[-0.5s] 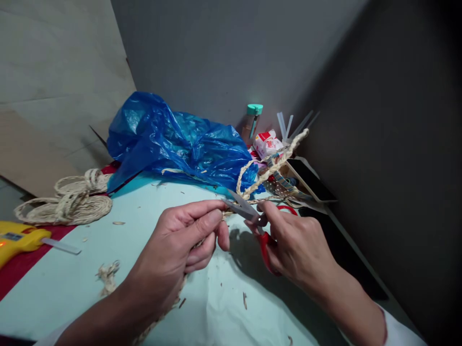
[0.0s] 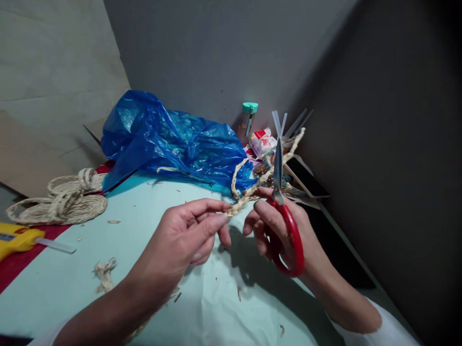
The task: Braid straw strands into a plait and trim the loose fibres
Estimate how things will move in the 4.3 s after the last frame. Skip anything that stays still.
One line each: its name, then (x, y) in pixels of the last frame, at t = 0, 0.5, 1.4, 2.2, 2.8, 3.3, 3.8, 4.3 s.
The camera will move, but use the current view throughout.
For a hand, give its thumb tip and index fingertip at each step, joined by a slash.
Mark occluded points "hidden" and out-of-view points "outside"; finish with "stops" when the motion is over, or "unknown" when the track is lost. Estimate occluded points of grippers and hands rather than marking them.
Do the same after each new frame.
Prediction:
red-handled scissors: (279, 200) (312, 186) (251, 218) (250, 220) (250, 221) (249, 219) (287, 195) (302, 189)
braided straw plait: (249, 193) (266, 200) (246, 188) (245, 183) (246, 181) (245, 182) (245, 200) (257, 204)
left hand: (230, 214)/(232, 213) (237, 222)/(246, 241) (226, 212)/(227, 241) (225, 210)/(232, 217) (225, 214)/(233, 213) (225, 212)/(231, 206) (229, 219)/(235, 212) (234, 223)/(237, 241)
right hand: (249, 199)/(245, 204) (283, 182)/(290, 202) (253, 228)/(255, 221) (255, 229)/(253, 224) (253, 230)/(249, 225) (262, 226)/(253, 226) (250, 207)/(255, 199) (265, 198)/(274, 197)

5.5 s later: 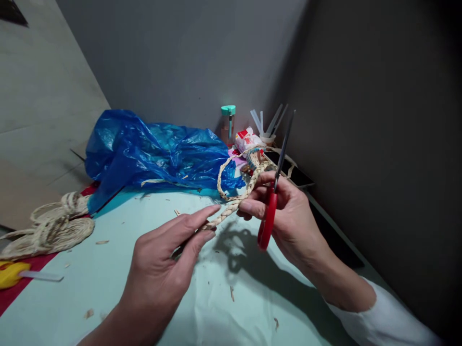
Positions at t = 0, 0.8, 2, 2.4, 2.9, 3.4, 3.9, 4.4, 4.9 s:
red-handled scissors: (274, 187) (257, 201) (235, 216) (247, 202) (260, 191) (252, 195) (251, 199) (256, 195) (232, 222)
braided straw plait: (242, 199) (223, 202) (213, 195) (219, 204) (208, 192) (219, 190) (229, 209) (234, 206) (209, 185)
left hand: (212, 231)/(218, 211) (204, 217)/(217, 210) (200, 215)/(212, 212) (204, 226)/(216, 205) (194, 212)/(197, 215) (202, 214)/(198, 218) (212, 230)/(209, 235) (218, 229)/(224, 240) (192, 220)/(198, 220)
right hand: (240, 206)/(255, 189) (228, 210)/(237, 202) (247, 224)/(232, 184) (239, 206)/(238, 184) (234, 204)/(238, 177) (230, 201)/(228, 203) (225, 214)/(226, 220) (230, 211)/(234, 216) (236, 224)/(235, 209)

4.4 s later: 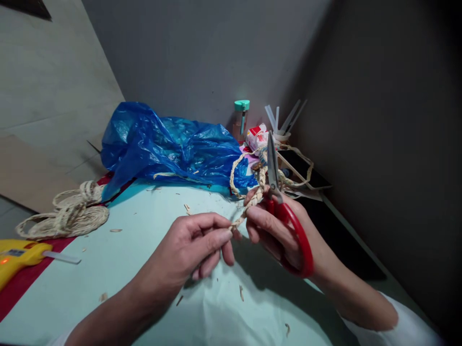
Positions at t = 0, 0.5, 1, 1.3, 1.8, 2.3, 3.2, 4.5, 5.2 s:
red-handled scissors: (275, 194) (245, 221) (275, 206) (309, 169) outside (374, 55) (343, 62) (298, 150) (286, 163)
braided straw plait: (250, 204) (226, 181) (238, 193) (255, 178) (312, 105) (302, 103) (289, 89) (299, 97) (289, 99)
left hand: (233, 226)/(239, 238) (207, 216)/(213, 216) (214, 208)/(224, 211) (235, 218)/(243, 237) (277, 137)/(281, 152) (276, 125)/(276, 126) (290, 102)/(290, 126) (270, 132)/(289, 140) (265, 136)/(275, 148)
right hand: (247, 209)/(250, 215) (249, 223)/(248, 207) (250, 210)/(251, 206) (262, 166)/(262, 161) outside/(346, 54) (326, 46)/(311, 83) (295, 77)/(294, 83) (290, 146)/(308, 127) (302, 161)/(290, 148)

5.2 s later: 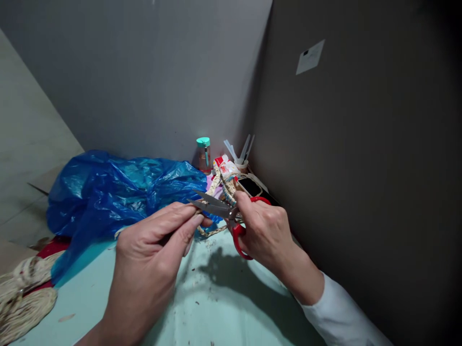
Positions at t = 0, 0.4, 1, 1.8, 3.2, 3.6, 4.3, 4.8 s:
red-handled scissors: (232, 214) (238, 213) (273, 199) (290, 187) (260, 199) (259, 198) (234, 215) (256, 214)
braided straw plait: (214, 185) (211, 188) (238, 207) (245, 203) (234, 209) (222, 200) (211, 200) (218, 202)
left hand: (200, 218)/(208, 228) (193, 214)/(199, 200) (214, 216)/(218, 228) (225, 223)/(226, 230) (215, 218)/(223, 222) (208, 210)/(209, 212) (200, 204)/(203, 206) (207, 207)/(206, 215)
right hand: (242, 213)/(234, 200) (239, 209)/(236, 213) (229, 212)/(237, 199) (254, 192)/(261, 178) (226, 225)/(240, 208) (231, 212)/(239, 208) (239, 214)/(238, 212) (231, 212)/(235, 218)

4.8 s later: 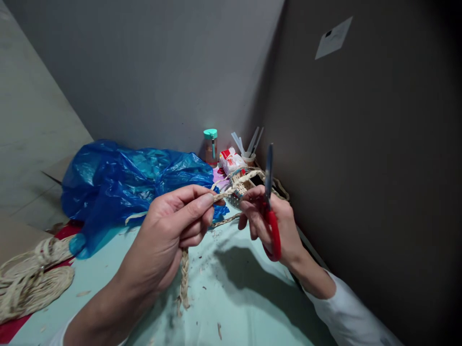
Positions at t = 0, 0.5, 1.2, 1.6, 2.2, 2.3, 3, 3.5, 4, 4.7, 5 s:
red-handled scissors: (268, 205) (279, 190) (294, 188) (285, 192) (273, 194) (272, 193) (243, 209) (241, 211) (266, 205) (283, 194) (285, 196)
braided straw plait: (230, 191) (247, 199) (255, 203) (252, 201) (247, 199) (244, 204) (230, 185) (231, 185) (236, 191) (250, 198) (247, 202)
left hand: (219, 195)/(219, 203) (232, 211)/(234, 213) (239, 214)/(249, 225) (239, 215)/(242, 228) (237, 211)/(236, 220) (239, 214)/(237, 209) (216, 193)/(217, 201) (216, 197)/(219, 200) (225, 199)/(225, 196) (242, 214)/(238, 208) (236, 208)/(239, 218)
right hand: (242, 202)/(245, 208) (243, 199)/(256, 193) (253, 208)/(261, 184) (244, 208)/(257, 190) (241, 217)/(251, 196) (241, 216)/(251, 199) (224, 230)/(240, 209) (241, 221)/(242, 212) (239, 202)/(246, 207) (244, 207)/(251, 197) (244, 205)/(256, 195)

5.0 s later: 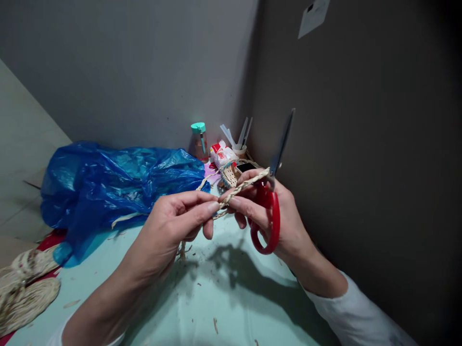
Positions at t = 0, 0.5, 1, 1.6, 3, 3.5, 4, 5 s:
red-handled scissors: (270, 184) (236, 209) (236, 203) (243, 195) (196, 152) (203, 177) (191, 189) (183, 225)
braided straw plait: (232, 193) (210, 170) (218, 171) (219, 184) (144, 187) (155, 189) (146, 223) (118, 245)
left hand: (221, 201)/(225, 210) (197, 189)/(201, 186) (201, 199)/(212, 202) (204, 201)/(217, 193) (141, 180)/(147, 178) (152, 185)/(158, 204) (138, 214)/(149, 217) (109, 201)/(107, 221)
right hand: (227, 196)/(241, 185) (221, 221)/(232, 212) (236, 208)/(236, 199) (239, 202)/(238, 203) (167, 174)/(176, 159) (167, 205)/(185, 180) (145, 234)/(178, 202) (160, 265)/(179, 228)

